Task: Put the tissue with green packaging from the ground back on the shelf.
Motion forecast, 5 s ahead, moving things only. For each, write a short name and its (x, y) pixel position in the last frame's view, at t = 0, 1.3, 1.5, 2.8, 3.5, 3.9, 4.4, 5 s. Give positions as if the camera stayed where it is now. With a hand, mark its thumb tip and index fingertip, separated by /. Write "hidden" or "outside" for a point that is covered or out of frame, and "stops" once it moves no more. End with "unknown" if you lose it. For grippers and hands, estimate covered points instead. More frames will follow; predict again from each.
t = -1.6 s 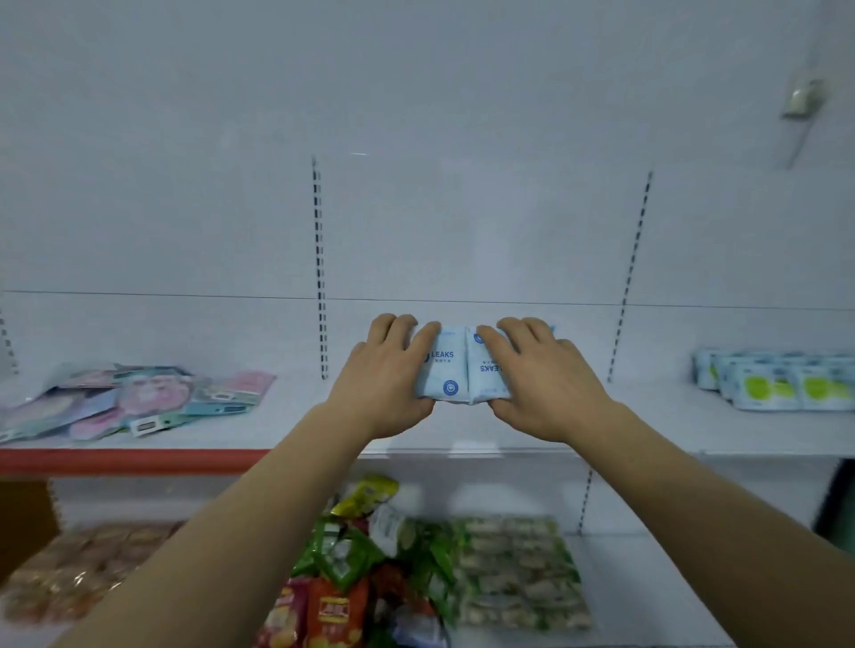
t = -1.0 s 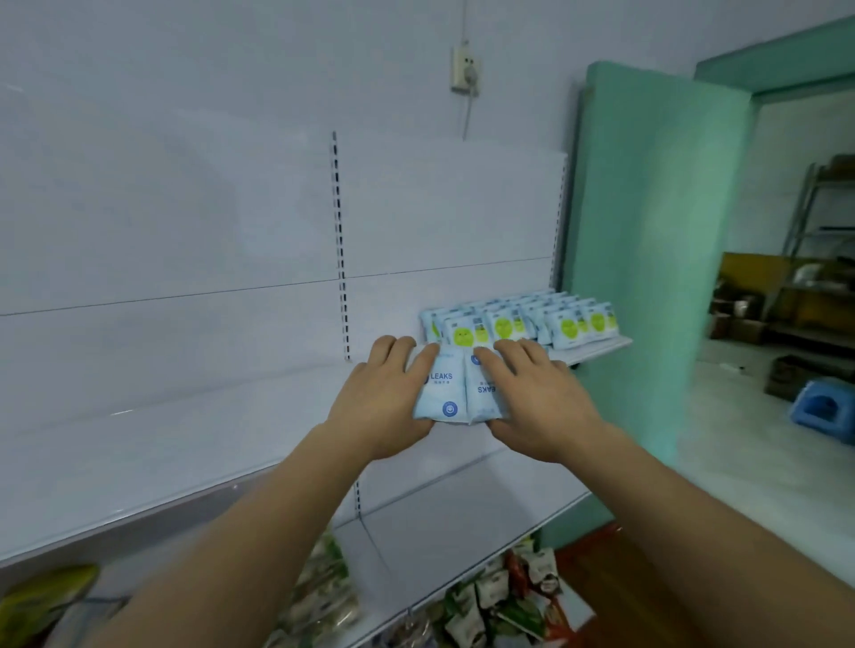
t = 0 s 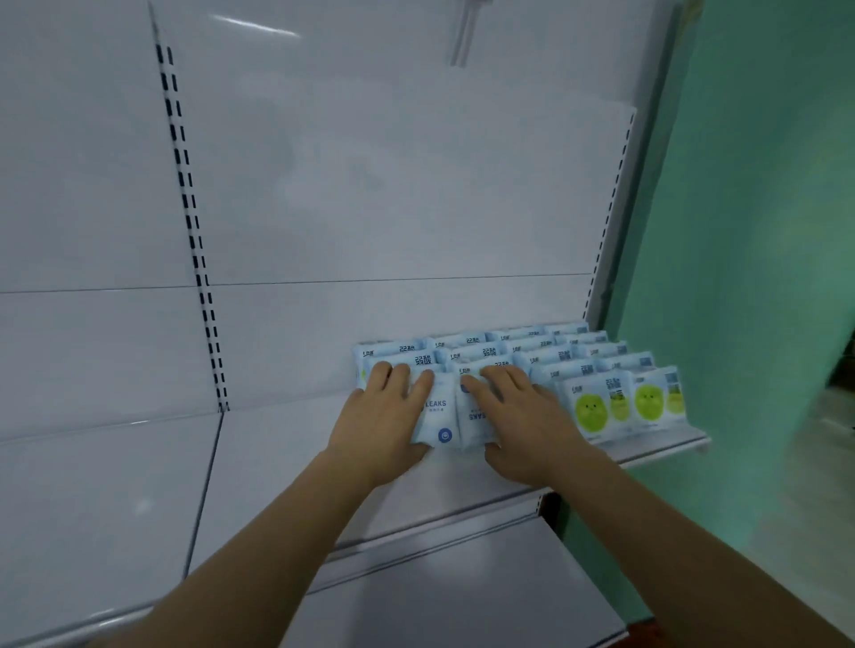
light blue tissue pack with green circle: (423, 409) (426, 415) (422, 424) (435, 428) stops
light blue tissue pack with green circle: (486, 408) (505, 422) (505, 422) (502, 372) (514, 359) (521, 380) (508, 406) (504, 406)
left hand: (427, 449)/(422, 376) (402, 398)/(393, 407) (398, 415)/(366, 397) (482, 350)/(461, 336) (502, 356)/(479, 338) (513, 368)/(493, 318) (445, 413)/(433, 375) (424, 392)/(400, 357)
right hand: (488, 443)/(469, 376) (438, 382)/(446, 391) (430, 387)/(433, 392) (504, 397)/(512, 363) (518, 355)/(518, 314) (519, 369)/(501, 314) (511, 369)/(513, 380) (476, 362)/(464, 328)

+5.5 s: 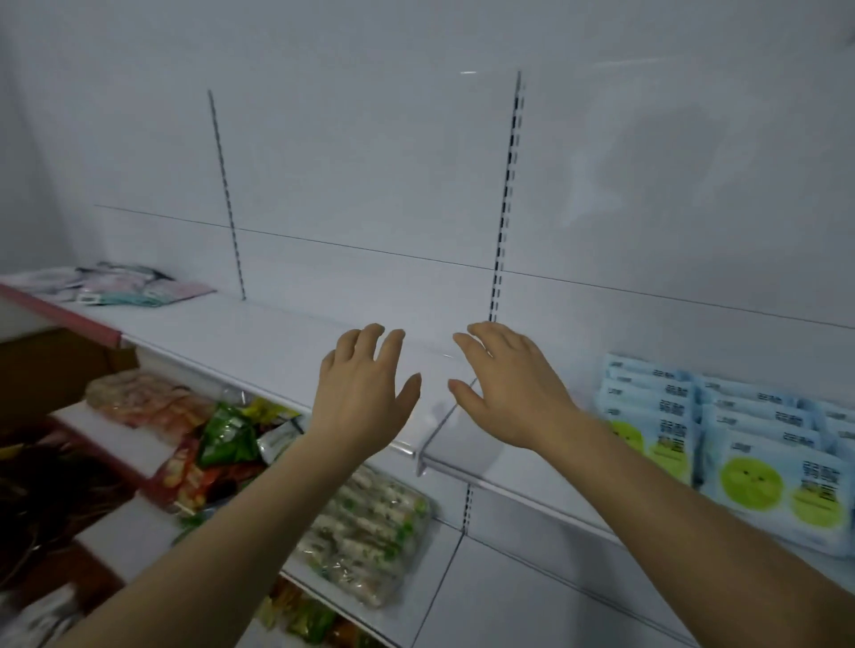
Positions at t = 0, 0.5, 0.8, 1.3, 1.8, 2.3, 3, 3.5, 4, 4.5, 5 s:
left hand: (417, 376)/(396, 336) (58, 416)/(30, 373) outside outside outside outside outside outside outside outside outside
right hand: (453, 375)/(459, 327) (86, 423)/(98, 376) outside outside outside outside outside outside outside outside outside

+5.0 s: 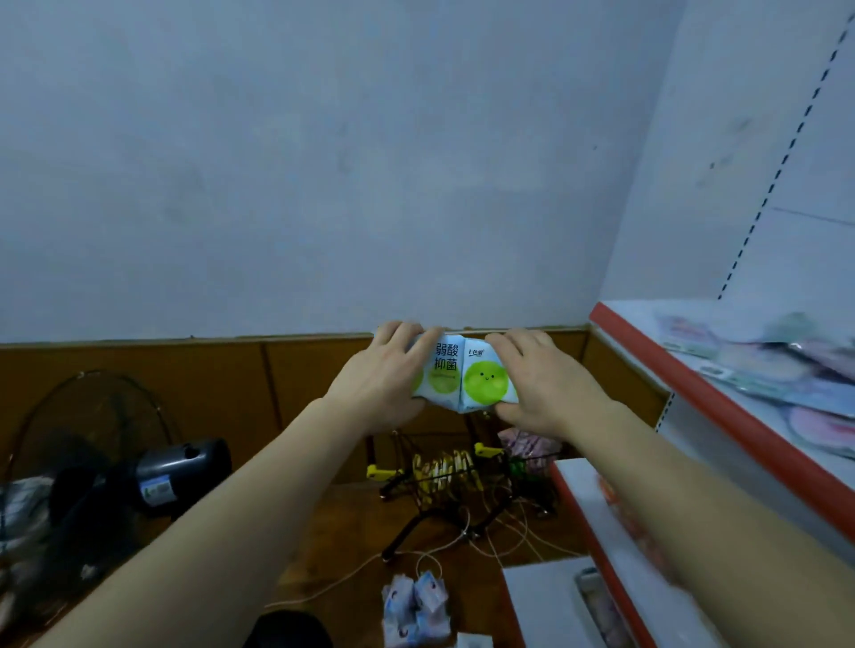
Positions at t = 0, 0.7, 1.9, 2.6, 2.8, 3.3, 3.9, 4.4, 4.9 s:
light blue tissue pack with green circle: (436, 370) (658, 373) hidden hidden hidden hidden hidden hidden hidden
light blue tissue pack with green circle: (492, 374) (775, 420) hidden hidden hidden hidden hidden hidden hidden
left hand: (432, 394)/(437, 323) (654, 409)/(689, 289) unknown
right hand: (492, 405)/(488, 335) (761, 410)/(784, 328) unknown

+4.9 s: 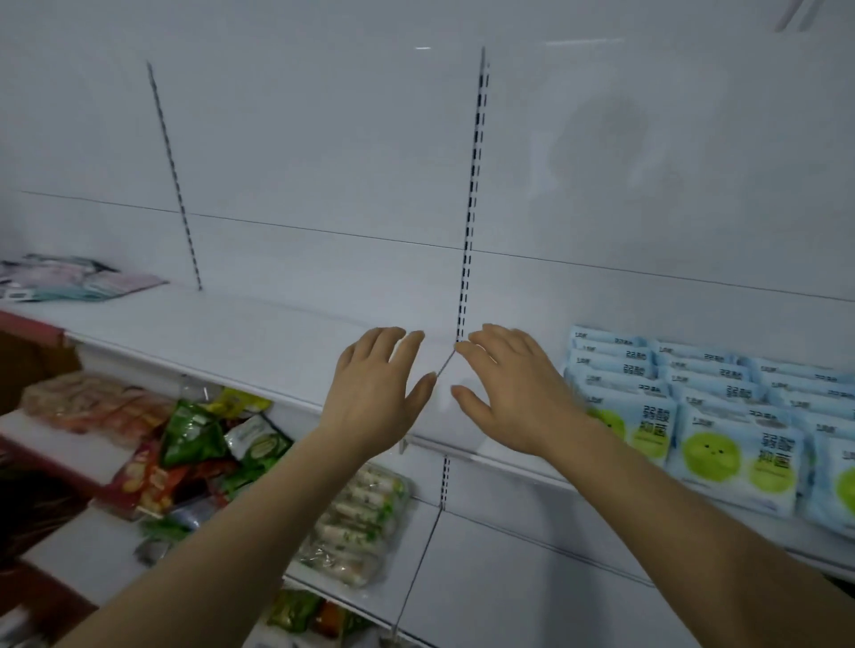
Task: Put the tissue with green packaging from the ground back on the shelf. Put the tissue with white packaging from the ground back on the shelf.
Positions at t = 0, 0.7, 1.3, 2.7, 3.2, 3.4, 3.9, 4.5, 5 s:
left hand: (430, 373)/(413, 341) outside outside outside outside outside outside outside outside
right hand: (459, 383)/(466, 353) outside outside outside outside outside outside outside outside

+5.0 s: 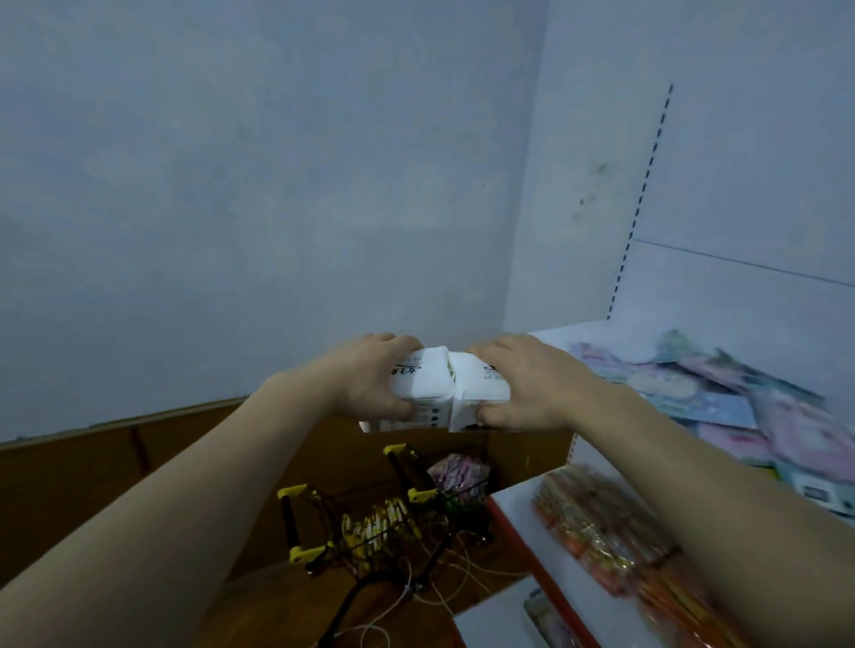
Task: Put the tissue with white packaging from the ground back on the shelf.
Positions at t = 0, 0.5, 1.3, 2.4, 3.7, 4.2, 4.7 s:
white tissue pack with black print: (412, 389) (698, 453) hidden hidden hidden hidden hidden
white tissue pack with black print: (481, 391) outside hidden hidden hidden hidden hidden
left hand: (414, 407)/(421, 344) (714, 493)/(742, 396) unknown
right hand: (477, 413)/(464, 353) (841, 555)/(836, 423) unknown

